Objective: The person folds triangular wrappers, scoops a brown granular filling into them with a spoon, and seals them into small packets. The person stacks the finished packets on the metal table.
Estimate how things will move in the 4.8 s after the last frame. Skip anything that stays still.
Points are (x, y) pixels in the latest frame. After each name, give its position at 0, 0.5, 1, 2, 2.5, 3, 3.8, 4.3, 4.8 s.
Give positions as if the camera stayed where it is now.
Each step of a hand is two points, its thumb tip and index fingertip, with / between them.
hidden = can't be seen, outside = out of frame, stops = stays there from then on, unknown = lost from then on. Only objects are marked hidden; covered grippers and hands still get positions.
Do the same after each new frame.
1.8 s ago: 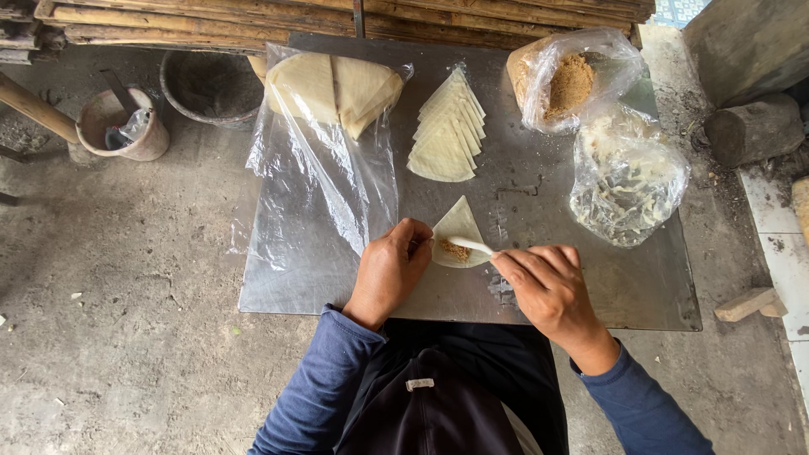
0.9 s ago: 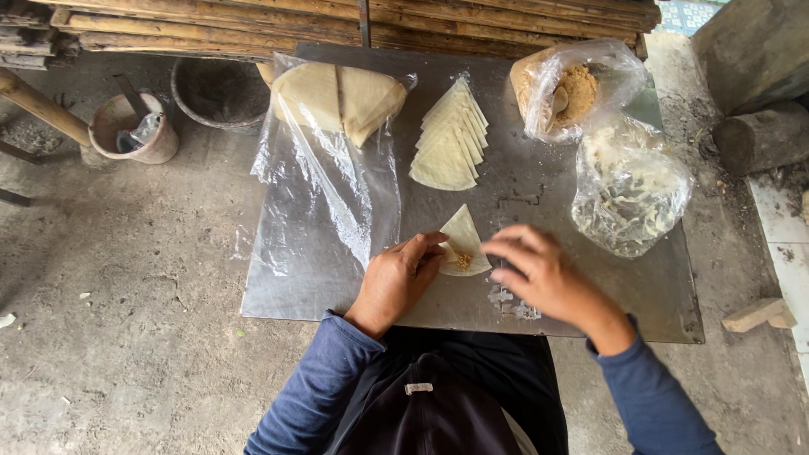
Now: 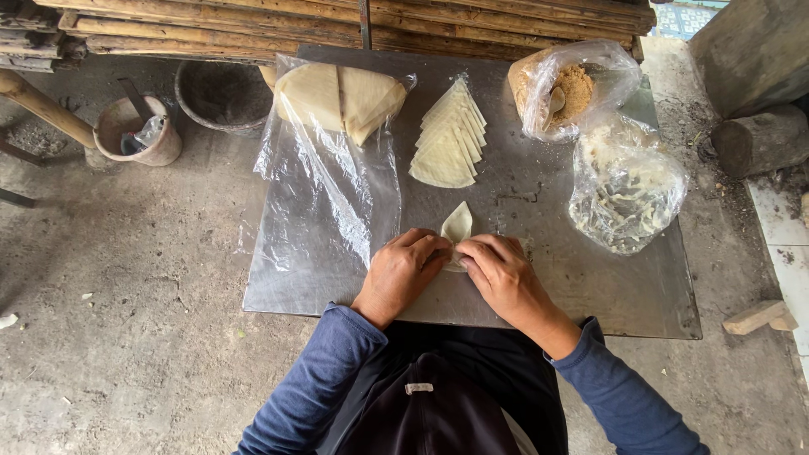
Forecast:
left hand: (446, 257)/(444, 245) (447, 262)/(447, 248) (449, 271)/(449, 246) (451, 249)/(449, 240) (446, 241)/(441, 233) (447, 231)/(440, 223) (450, 231)/(443, 222) (453, 223)/(445, 216) (446, 253)/(446, 245)
right hand: (465, 263)/(459, 247) (466, 272)/(459, 255) (464, 257)/(460, 245) (462, 255)/(462, 244) (456, 252)/(459, 244) (457, 244)/(460, 234) (465, 237)/(465, 220) (472, 233)/(468, 214) (474, 270)/(470, 247)

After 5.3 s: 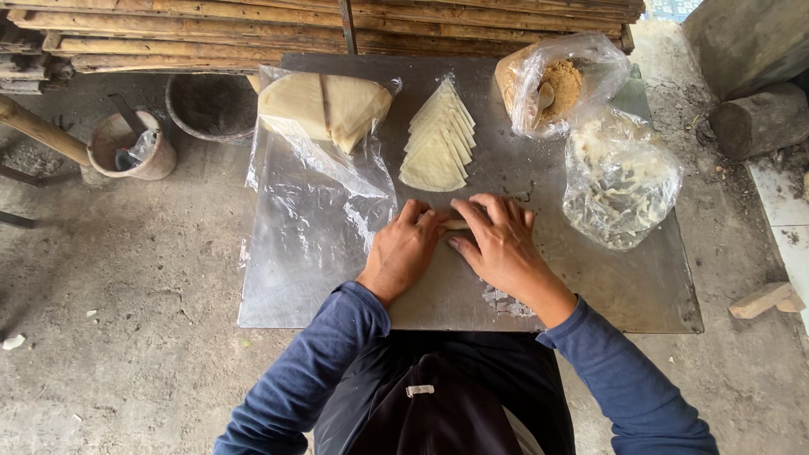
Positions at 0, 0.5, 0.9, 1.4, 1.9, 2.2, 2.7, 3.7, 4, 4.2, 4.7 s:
white plastic spoon: (544, 100) (544, 100) (544, 100) (544, 100) (544, 100) (544, 100) (544, 100) (552, 92) (563, 98) (565, 102) (568, 109)
triangular pastry wrapper: (454, 225) (460, 315) hidden hidden hidden hidden hidden hidden hidden hidden hidden
triangular pastry wrapper: (430, 166) (430, 166) (430, 166) (430, 166) (431, 169) (455, 162) (455, 217) (459, 235) stops
left hand: (436, 230)/(440, 212) (408, 208)/(406, 197) (390, 193)/(389, 186) (415, 167)/(401, 167) (421, 171)/(415, 175) (426, 162)/(415, 170) (440, 197)/(439, 201) (441, 236)/(439, 220) stops
right hand: (455, 242)/(458, 203) (476, 329)/(474, 310) (436, 313)/(439, 301) (456, 409)/(441, 384) (434, 196)/(437, 164) (470, 155)/(469, 147) (455, 243)/(458, 234) (542, 121)/(545, 109) (573, 110)/(579, 105) (580, 120)/(582, 108) (596, 117)/(589, 113)

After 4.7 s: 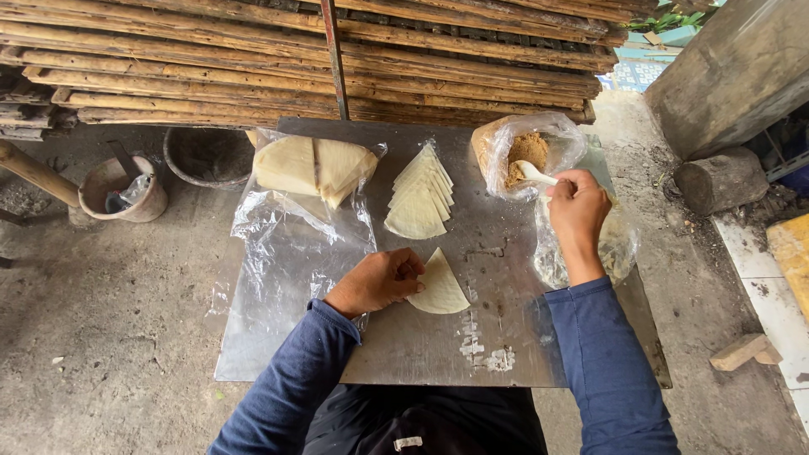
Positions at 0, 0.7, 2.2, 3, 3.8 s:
white plastic spoon: (537, 174) (493, 246) (453, 281) (516, 173) (516, 173)
left hand: (421, 288)/(417, 276) (413, 287)/(412, 274) (409, 271)/(411, 270) (415, 288)/(418, 272) (422, 293)/(421, 277)
right hand: (564, 181)/(558, 177) (537, 256)/(528, 251) (491, 301)/(490, 293) (469, 310)/(462, 295) (442, 294)/(437, 284)

